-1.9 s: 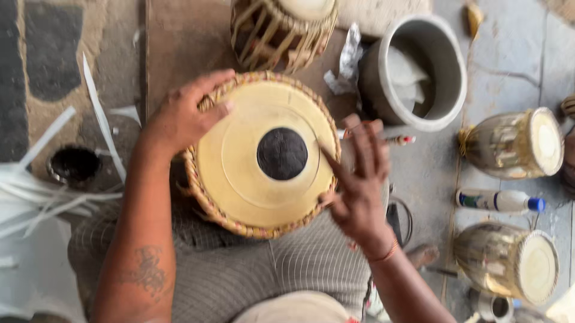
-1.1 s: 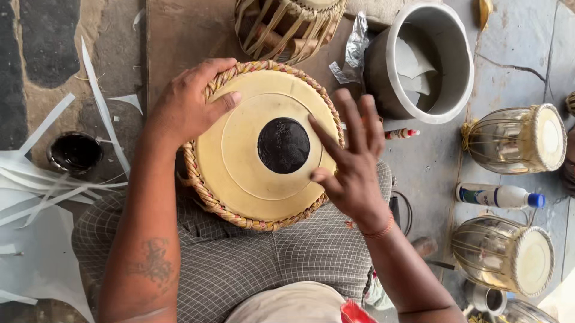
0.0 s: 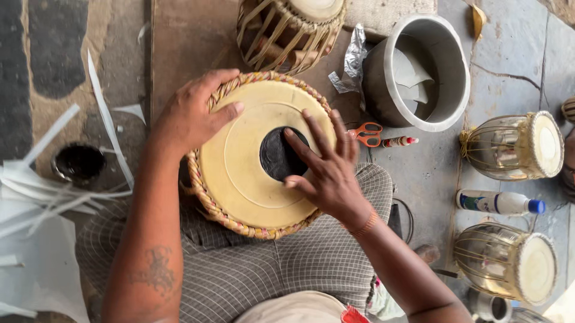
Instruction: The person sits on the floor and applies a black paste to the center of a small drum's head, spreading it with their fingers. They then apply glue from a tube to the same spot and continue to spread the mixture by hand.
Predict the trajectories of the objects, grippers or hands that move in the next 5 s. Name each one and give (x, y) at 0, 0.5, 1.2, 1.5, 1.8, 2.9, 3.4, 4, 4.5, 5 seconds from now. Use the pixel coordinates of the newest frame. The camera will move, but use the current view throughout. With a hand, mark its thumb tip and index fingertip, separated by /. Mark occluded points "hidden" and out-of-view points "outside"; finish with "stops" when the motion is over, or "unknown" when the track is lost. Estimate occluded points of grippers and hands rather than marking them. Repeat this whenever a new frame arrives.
left hand: (242, 108)/(234, 73) (243, 109)/(233, 72) (337, 288)/(349, 235) (325, 322)/(339, 273) (308, 308)/(320, 268) (242, 103)/(229, 72) stops
right hand: (290, 182)/(296, 132) (283, 183)/(288, 131) (282, 188)/(285, 134) (277, 189)/(282, 135) (276, 190)/(279, 136) (284, 186)/(291, 134) (282, 186)/(288, 136) (272, 196)/(277, 141) (270, 202)/(274, 148) (269, 209)/(274, 155)

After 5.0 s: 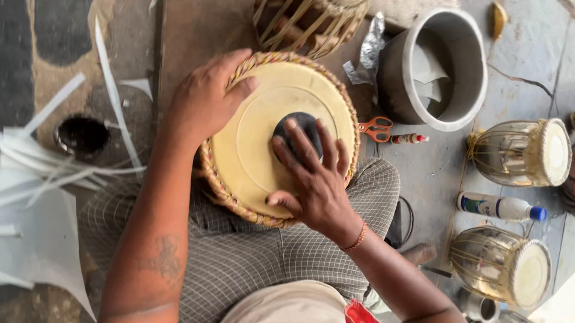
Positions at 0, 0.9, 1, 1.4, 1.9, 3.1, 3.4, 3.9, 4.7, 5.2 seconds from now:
small drum with yellow head, black center and braided rim: (279, 139) (279, 137) (278, 139) (275, 136) (276, 136) (275, 137) (273, 136) (262, 134) (267, 136) (276, 138)
left hand: (256, 80)/(243, 51) (255, 81)/(243, 49) (254, 81)/(241, 50) (253, 78)/(238, 47) (254, 77)/(239, 46) (253, 80)/(239, 49) (249, 77)/(236, 57) (239, 77)/(223, 60) (237, 79)/(215, 58) (260, 89)/(242, 49)
right hand: (276, 201)/(284, 143) (296, 211)/(303, 154) (294, 212)/(300, 157) (307, 208)/(311, 152) (310, 208)/(311, 153) (350, 198)/(352, 144) (351, 201)/(375, 153) (368, 201)/(354, 167) (443, 195)/(395, 178) (372, 201)/(368, 135)

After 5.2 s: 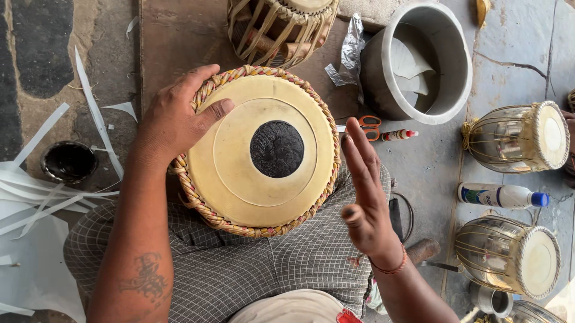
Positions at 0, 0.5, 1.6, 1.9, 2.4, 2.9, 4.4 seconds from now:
right hand: (346, 211)/(340, 143) (276, 206)/(280, 151) (286, 195)/(290, 142) (284, 195)/(287, 138) (274, 196)/(276, 142) (268, 213)/(274, 156) (302, 180)/(309, 129)

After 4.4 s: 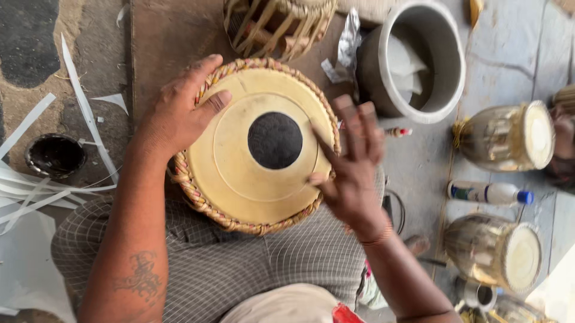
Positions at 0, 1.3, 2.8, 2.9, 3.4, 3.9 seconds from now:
right hand: (301, 176)/(307, 124) (300, 166)/(299, 119) (287, 165)/(289, 114) (292, 165)/(290, 113) (280, 172)/(277, 117) (276, 172)/(277, 118)

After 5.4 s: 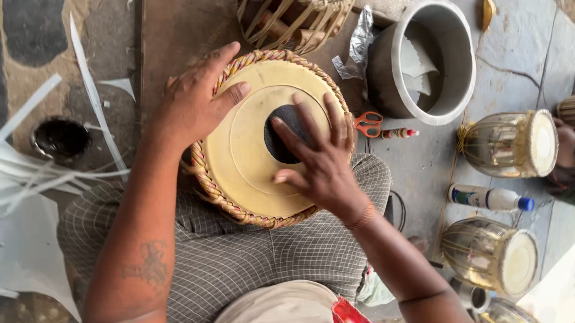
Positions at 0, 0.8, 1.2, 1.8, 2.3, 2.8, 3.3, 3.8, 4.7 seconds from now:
right hand: (278, 178)/(283, 120) (276, 177)/(284, 118) (286, 180)/(289, 124) (277, 191)/(282, 130) (277, 190)/(284, 127) (282, 196)/(286, 136) (289, 201)/(293, 146) (287, 203)/(290, 146) (304, 200)/(308, 149)

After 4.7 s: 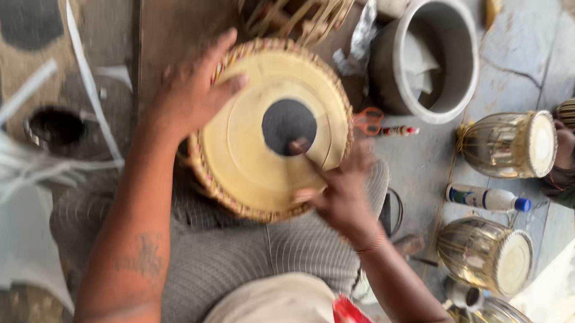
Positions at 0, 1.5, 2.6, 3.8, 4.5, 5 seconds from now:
right hand: (302, 195)/(308, 144) (309, 167)/(312, 118) (283, 177)/(287, 124) (300, 171)/(304, 120) (289, 156)/(291, 105) (292, 162)/(299, 107)

